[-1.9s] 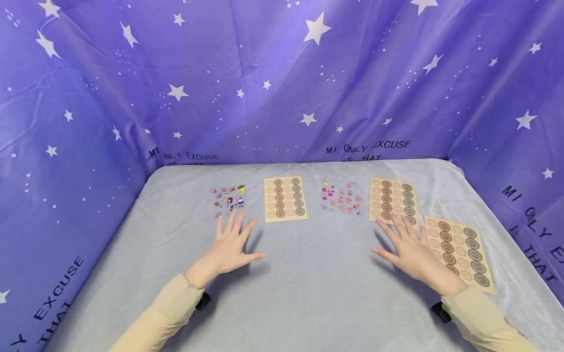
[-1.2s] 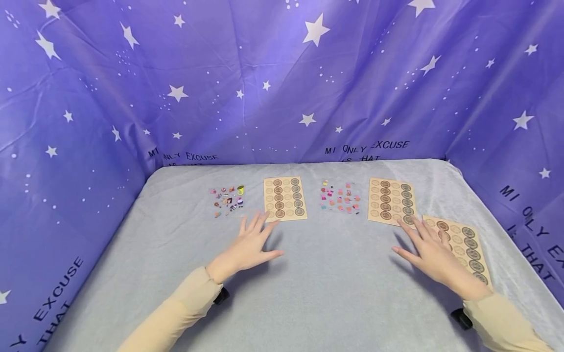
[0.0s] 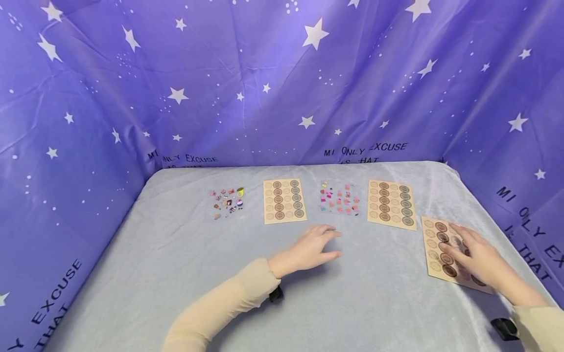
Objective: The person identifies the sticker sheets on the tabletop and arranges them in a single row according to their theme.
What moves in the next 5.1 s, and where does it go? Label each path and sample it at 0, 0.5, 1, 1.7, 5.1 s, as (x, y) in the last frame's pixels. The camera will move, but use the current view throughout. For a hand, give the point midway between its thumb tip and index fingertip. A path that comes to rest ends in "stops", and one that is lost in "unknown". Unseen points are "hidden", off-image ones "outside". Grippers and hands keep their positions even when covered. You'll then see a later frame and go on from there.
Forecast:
tan sheet of round stickers: (456, 254) (456, 254) (456, 254) (456, 254) (422, 235)
left hand: (347, 245) (377, 248) (402, 253) (425, 262) (400, 242)
right hand: (454, 232) (469, 237) (486, 244) (489, 245) (454, 232)

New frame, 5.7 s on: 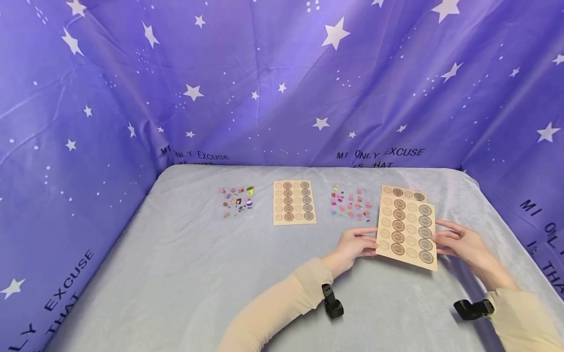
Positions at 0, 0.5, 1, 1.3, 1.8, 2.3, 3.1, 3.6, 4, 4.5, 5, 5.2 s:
tan sheet of round stickers: (407, 232) (384, 223) (362, 217) (347, 216) (327, 214) (306, 216) (276, 221) (258, 226) (242, 233) (228, 237) (213, 241) (209, 242)
left hand: (385, 240) (363, 233) (341, 228) (327, 228) (306, 226) (285, 228) (254, 234) (235, 239) (218, 243) (203, 250) (187, 254) (183, 255)
right hand: (442, 230) (417, 220) (392, 213) (377, 212) (355, 212) (334, 213) (303, 216) (285, 222) (270, 229) (255, 233) (239, 239) (235, 241)

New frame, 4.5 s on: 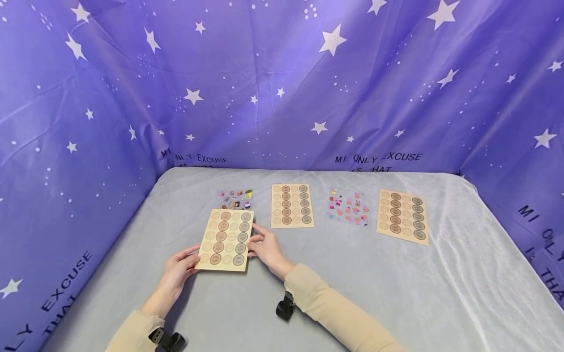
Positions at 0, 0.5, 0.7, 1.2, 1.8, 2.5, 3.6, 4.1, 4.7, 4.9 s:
tan sheet of round stickers: (226, 240) (211, 243) (207, 244) (200, 246) (195, 247) stops
left hand: (201, 252) (184, 255) (180, 257) (174, 258) (168, 258) (171, 261) (169, 252) (195, 237) (230, 226) (240, 223)
right hand: (252, 236) (237, 241) (233, 243) (226, 244) (220, 245) (220, 247) (221, 254) (240, 249) (272, 237) (281, 234)

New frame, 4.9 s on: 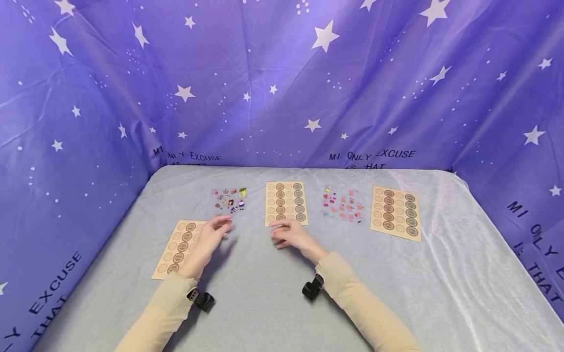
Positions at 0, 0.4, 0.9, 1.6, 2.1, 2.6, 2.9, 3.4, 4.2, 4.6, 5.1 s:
tan sheet of round stickers: (286, 203) (286, 203) (286, 203) (286, 203) (286, 204) (286, 203) (286, 203) (285, 204) (286, 209) (284, 211) (280, 218)
left hand: (233, 222) (249, 217) (261, 213) (269, 204) (274, 203) (272, 202) (271, 202) (268, 203) (269, 208) (267, 210) (263, 216)
right hand: (275, 232) (290, 225) (302, 212) (307, 202) (307, 199) (308, 200) (311, 199) (311, 199) (311, 202) (309, 206) (306, 212)

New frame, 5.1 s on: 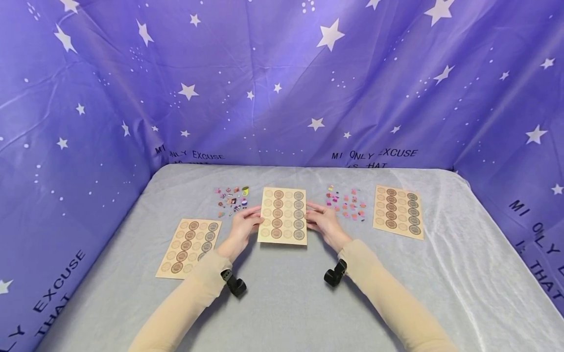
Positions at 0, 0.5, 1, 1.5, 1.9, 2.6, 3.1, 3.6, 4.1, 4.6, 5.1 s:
tan sheet of round stickers: (283, 216) (276, 221) (266, 226) (255, 232) (248, 237) (241, 245) (237, 248) stops
left hand: (266, 215) (259, 219) (248, 225) (236, 231) (229, 235) (223, 243) (219, 245) (220, 247) (221, 248) (222, 239) (246, 235)
right hand: (309, 211) (303, 216) (294, 221) (283, 227) (275, 233) (268, 239) (266, 243) (267, 244) (266, 244) (274, 244) (296, 238)

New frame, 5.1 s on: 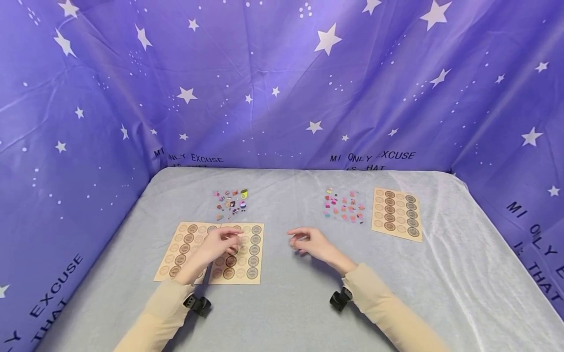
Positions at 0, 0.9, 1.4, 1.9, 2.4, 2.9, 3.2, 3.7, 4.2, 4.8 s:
left hand: (244, 237) (297, 229) (330, 228) (357, 230) (374, 226) (377, 226) (377, 225) (377, 227) (373, 222) (368, 221)
right hand: (294, 240) (353, 228) (387, 227) (409, 224) (430, 215) (431, 211) (430, 211) (424, 215) (426, 216) (417, 218)

